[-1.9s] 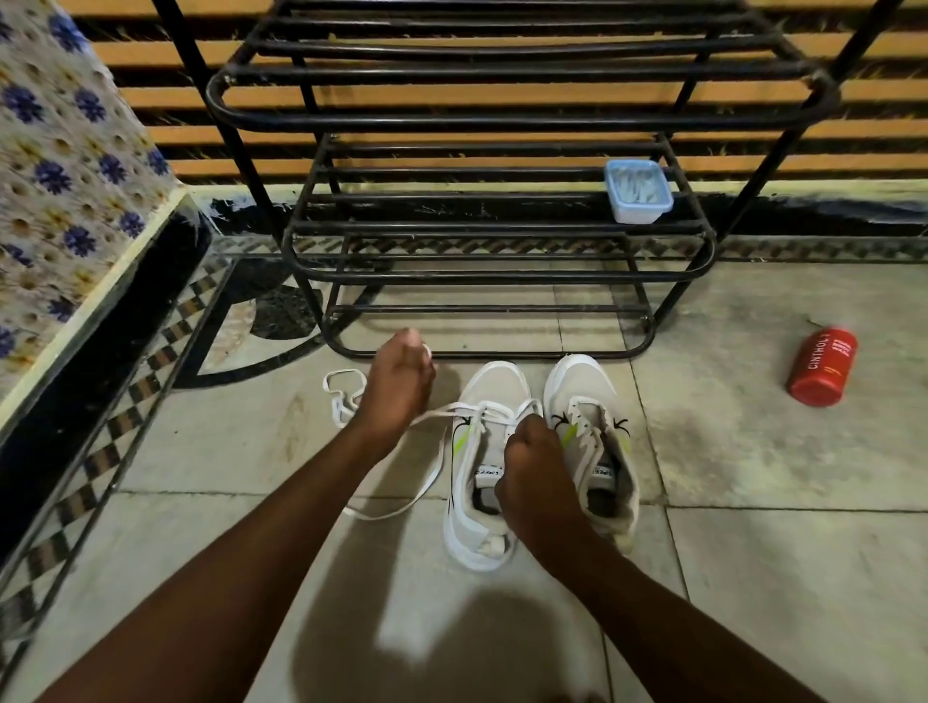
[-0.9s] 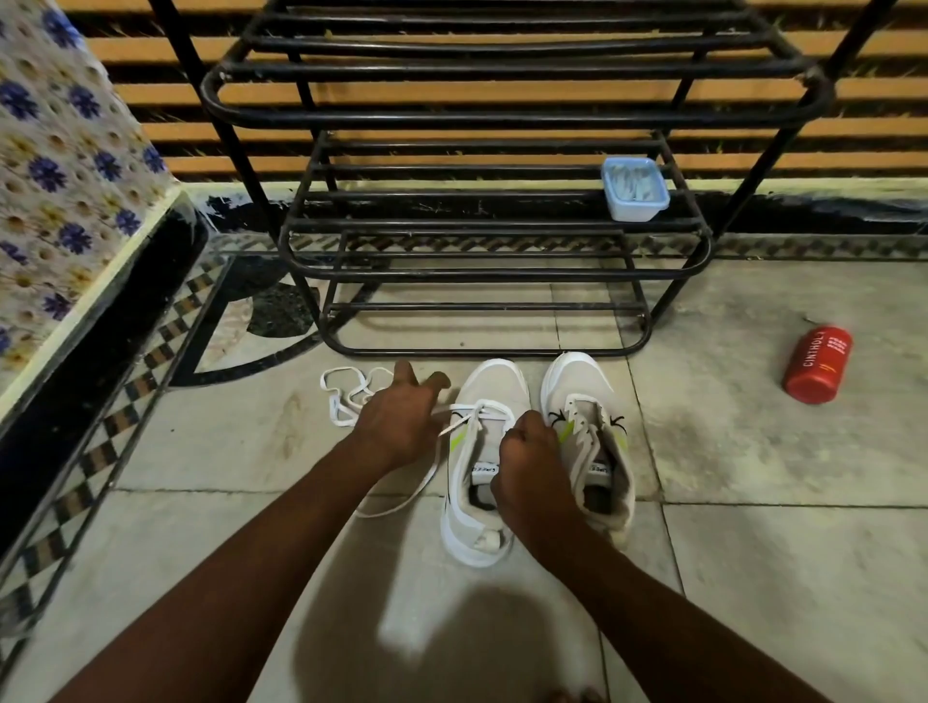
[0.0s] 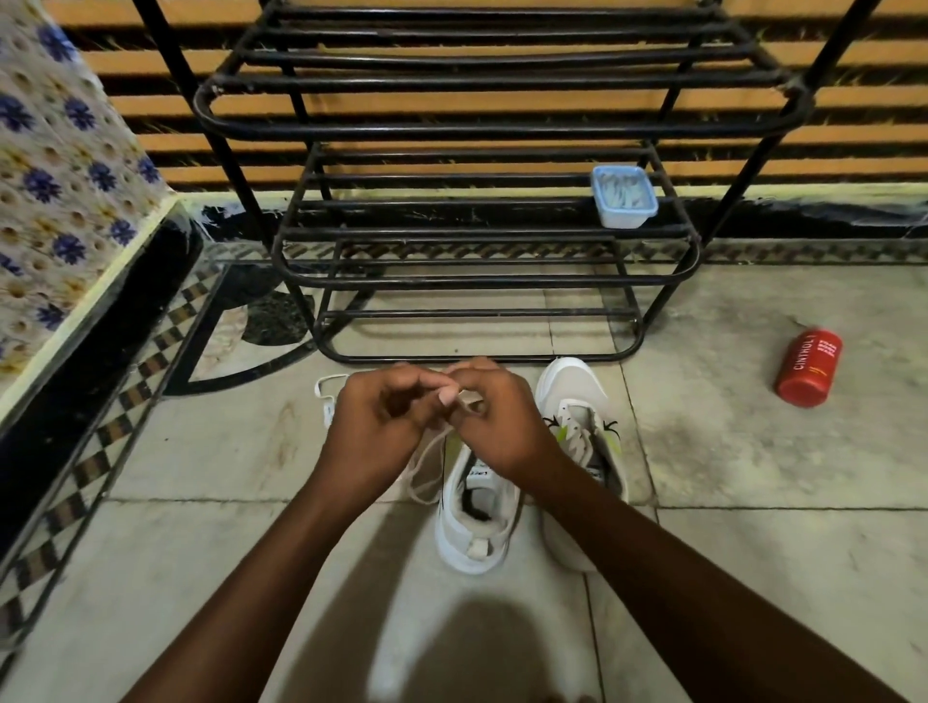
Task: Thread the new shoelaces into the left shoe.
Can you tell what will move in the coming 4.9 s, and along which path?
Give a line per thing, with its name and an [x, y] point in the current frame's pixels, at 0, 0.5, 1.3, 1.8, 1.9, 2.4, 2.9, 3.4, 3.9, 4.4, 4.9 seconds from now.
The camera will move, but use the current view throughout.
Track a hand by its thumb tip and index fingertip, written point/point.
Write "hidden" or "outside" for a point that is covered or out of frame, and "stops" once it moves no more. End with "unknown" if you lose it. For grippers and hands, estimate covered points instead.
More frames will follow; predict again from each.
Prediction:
white shoelace: [441, 428] [437, 411] [485, 404] [501, 414] stops
left hand: [448, 394]/[454, 388] [343, 469]/[357, 467] [462, 412]/[454, 411] [479, 423]/[490, 426] [481, 425]/[490, 427] [477, 436]/[490, 432] [480, 424]/[489, 430] [478, 429]/[494, 431] [491, 423]/[499, 426] [492, 429]/[502, 434] [490, 434]/[500, 432]
right hand: [446, 403]/[435, 389] [524, 356]/[516, 364] [484, 435]/[519, 394] [517, 433]/[512, 412] [521, 436]/[516, 415] [525, 437]/[519, 417] [523, 437]/[518, 419] [517, 435]/[515, 417] [510, 430]/[514, 413] stops

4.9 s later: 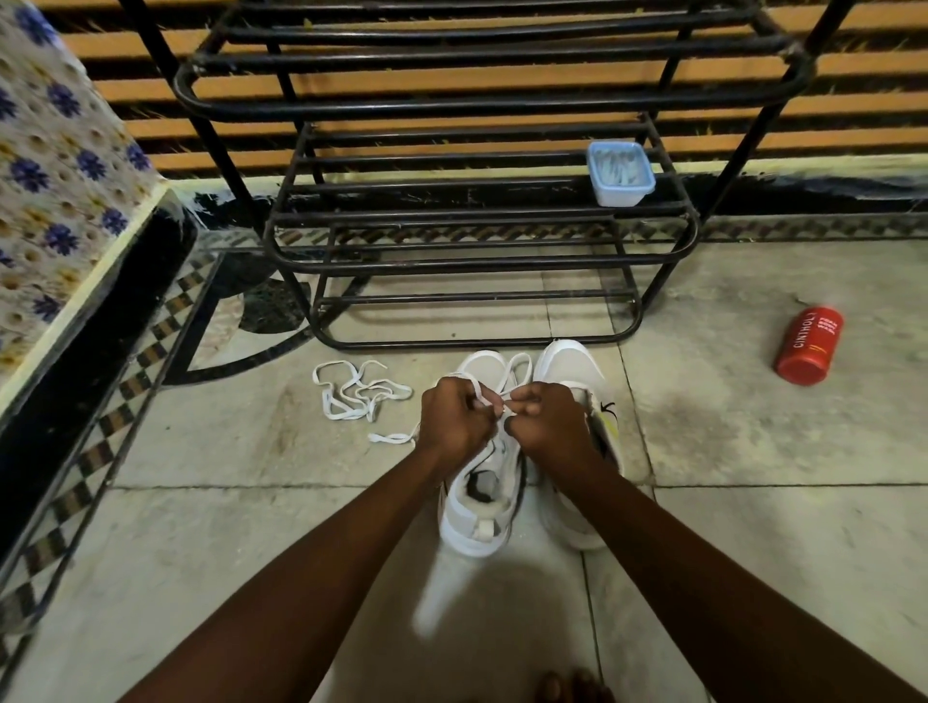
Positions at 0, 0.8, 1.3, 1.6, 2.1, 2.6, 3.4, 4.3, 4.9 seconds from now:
white shoelace: [502, 399] [490, 399] [496, 395] [505, 397] [498, 396] [509, 387] [525, 404] [507, 396] [487, 337]
left hand: [487, 417]/[497, 415] [493, 417]/[489, 405] [491, 423]/[481, 396] [492, 426]/[470, 389] [483, 425]/[471, 389] [482, 429]/[475, 397] [484, 426]/[476, 393] [469, 411]/[475, 388] [444, 306]/[450, 313]
right hand: [505, 420]/[509, 403] [522, 401]/[510, 398] [539, 382]/[539, 377] [543, 383]/[539, 365] [536, 379]/[505, 353] [556, 335]/[550, 344] [557, 338]/[555, 360] [533, 349]/[529, 352] [572, 350]/[570, 362]

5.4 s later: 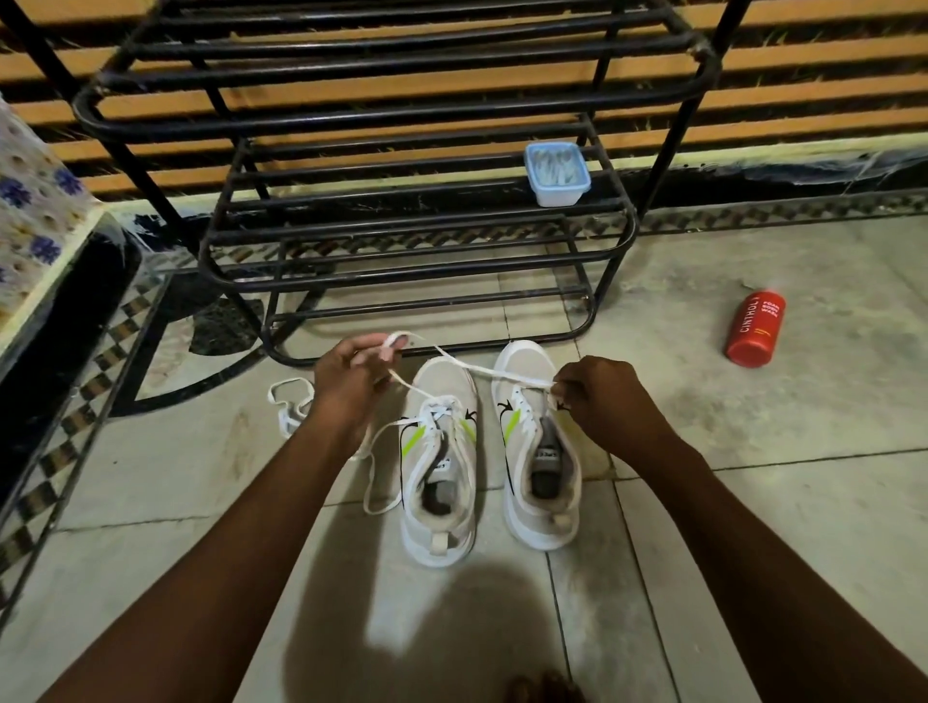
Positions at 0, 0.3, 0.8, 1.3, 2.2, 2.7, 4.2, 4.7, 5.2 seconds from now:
white shoelace: [442, 362] [449, 375] [443, 397] [422, 401] [416, 398] [416, 398] [389, 421] [396, 422] [404, 419]
left hand: [394, 352]/[391, 344] [410, 398]/[401, 384] [440, 440]/[425, 437] [411, 444]/[421, 435] [413, 437]/[428, 424] [416, 437]/[430, 425] [360, 376]/[368, 373] [400, 392]/[403, 378] [382, 368]/[387, 396]
right hand: [564, 391]/[554, 397] [513, 387]/[508, 397] [467, 408]/[465, 410] [440, 407]/[436, 413] [430, 425]/[432, 419] [425, 419]/[423, 410] [469, 471]/[456, 432] [470, 468]/[454, 431] [460, 470]/[446, 438]

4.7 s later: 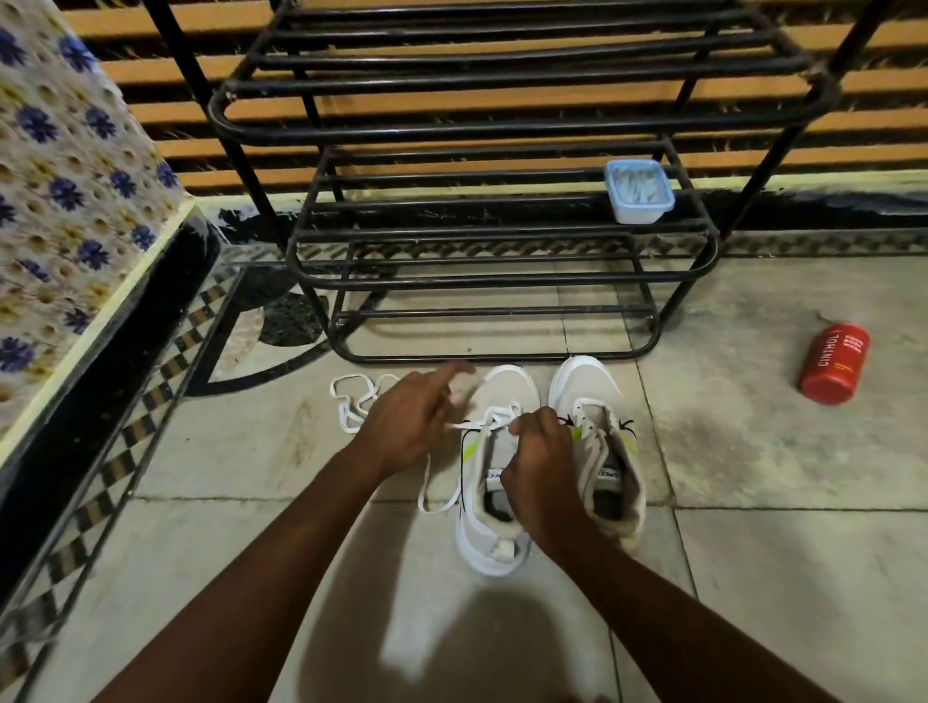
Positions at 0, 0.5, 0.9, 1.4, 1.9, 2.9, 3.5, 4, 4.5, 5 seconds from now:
white shoelace: [458, 426] [468, 424] [465, 430] [470, 427] [470, 415] [483, 417] [506, 419] [511, 420] stops
left hand: [465, 397]/[467, 384] [451, 372]/[453, 400] [457, 437]/[462, 423] [461, 430]/[449, 417] [484, 373]/[482, 371] [394, 431]/[394, 438] [490, 432]/[497, 433] [498, 439]/[509, 443] [503, 437]/[509, 448] [494, 433]/[509, 436]
right hand: [529, 480]/[513, 441] [519, 480]/[506, 447] [520, 481]/[509, 450] [512, 491]/[514, 453] [479, 415]/[478, 382] [526, 385]/[518, 373] [520, 439]/[528, 426] [531, 443]/[529, 429] [522, 440]/[524, 429] [536, 424]/[525, 420]

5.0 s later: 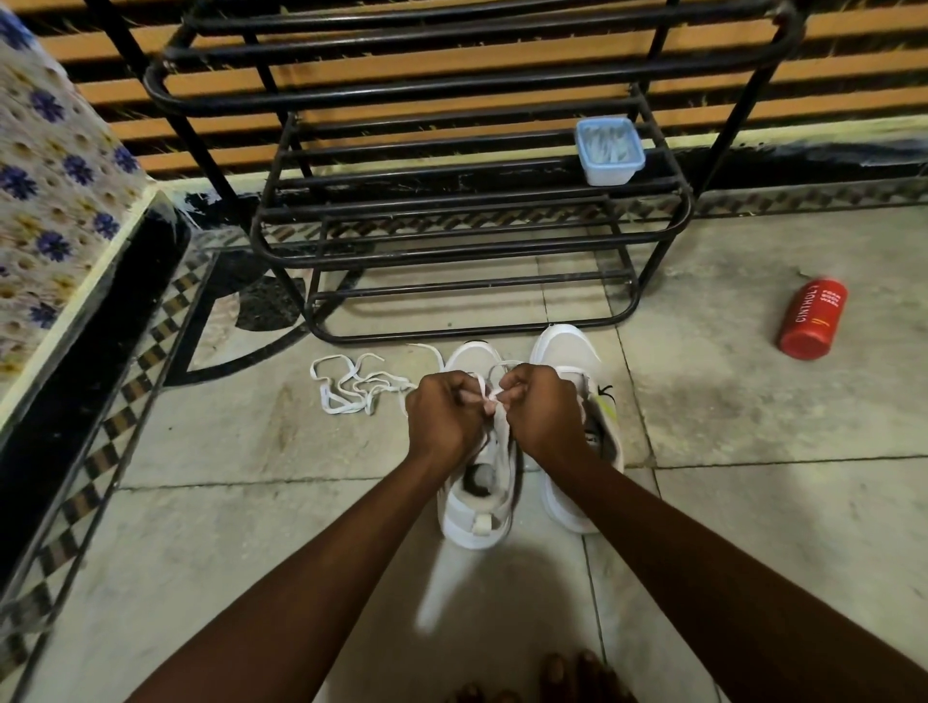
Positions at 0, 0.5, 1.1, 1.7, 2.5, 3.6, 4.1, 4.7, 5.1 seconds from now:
white shoelace: [493, 391] [496, 391] [493, 387] [495, 390] [498, 401] [488, 345] [482, 346] [496, 385] [487, 389]
left hand: [473, 406]/[487, 407] [484, 429]/[450, 385] [483, 421]/[457, 390] [482, 424]/[457, 391] [486, 417]/[464, 394] [443, 337]/[446, 336] [433, 334]/[429, 335] [477, 358]/[472, 335] [483, 445]/[472, 419]
right hand: [514, 395]/[503, 391] [555, 358]/[552, 332] [533, 337]/[529, 347] [550, 317]/[545, 335] [544, 391]/[518, 377] [608, 342]/[602, 297] [588, 359]/[578, 361] [536, 394]/[530, 394] [516, 394]/[515, 397]

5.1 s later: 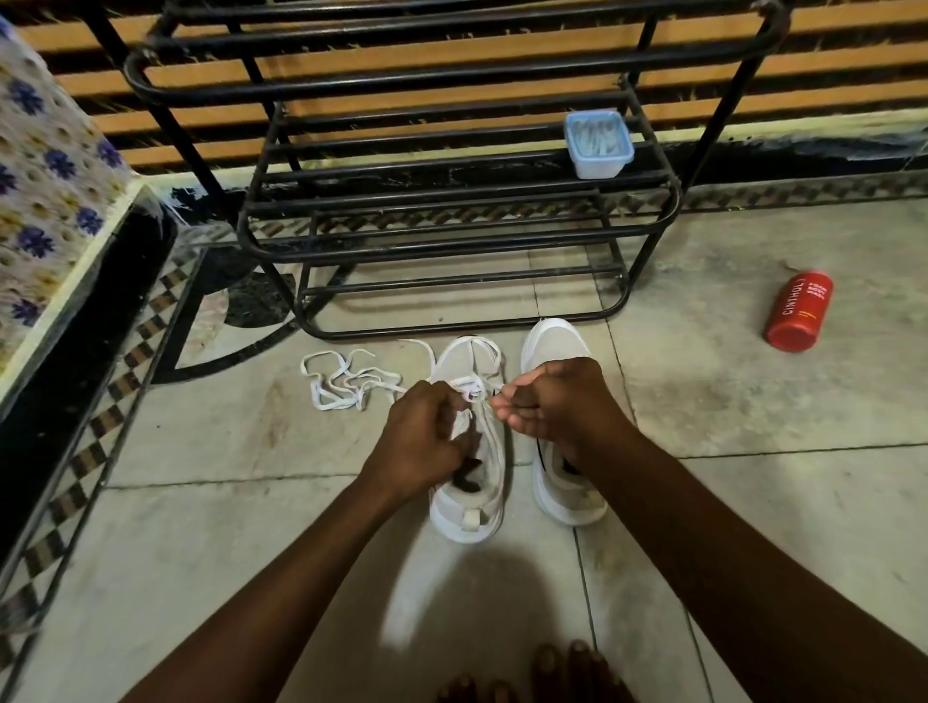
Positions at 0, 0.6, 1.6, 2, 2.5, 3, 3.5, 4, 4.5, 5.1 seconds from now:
white shoelace: [477, 383] [464, 383] [445, 379] [449, 385] [449, 387] [454, 393] [424, 404] [418, 407] [426, 408] [435, 406]
left hand: [474, 439]/[463, 413] [440, 426]/[438, 427] [442, 424]/[439, 421] [441, 424]/[442, 421] [432, 410]/[443, 421] [425, 424]/[429, 420] [360, 359]/[370, 364] [369, 338]/[381, 357] [396, 399]/[380, 412] [410, 388]/[411, 396]
right hand: [507, 387]/[505, 390] [475, 379]/[480, 379] [458, 392]/[456, 392] [457, 399]/[461, 392] [451, 400]/[461, 390] [474, 435]/[478, 410] [497, 444]/[495, 410] [487, 439]/[490, 405] [481, 440]/[492, 404] [490, 452]/[486, 419]

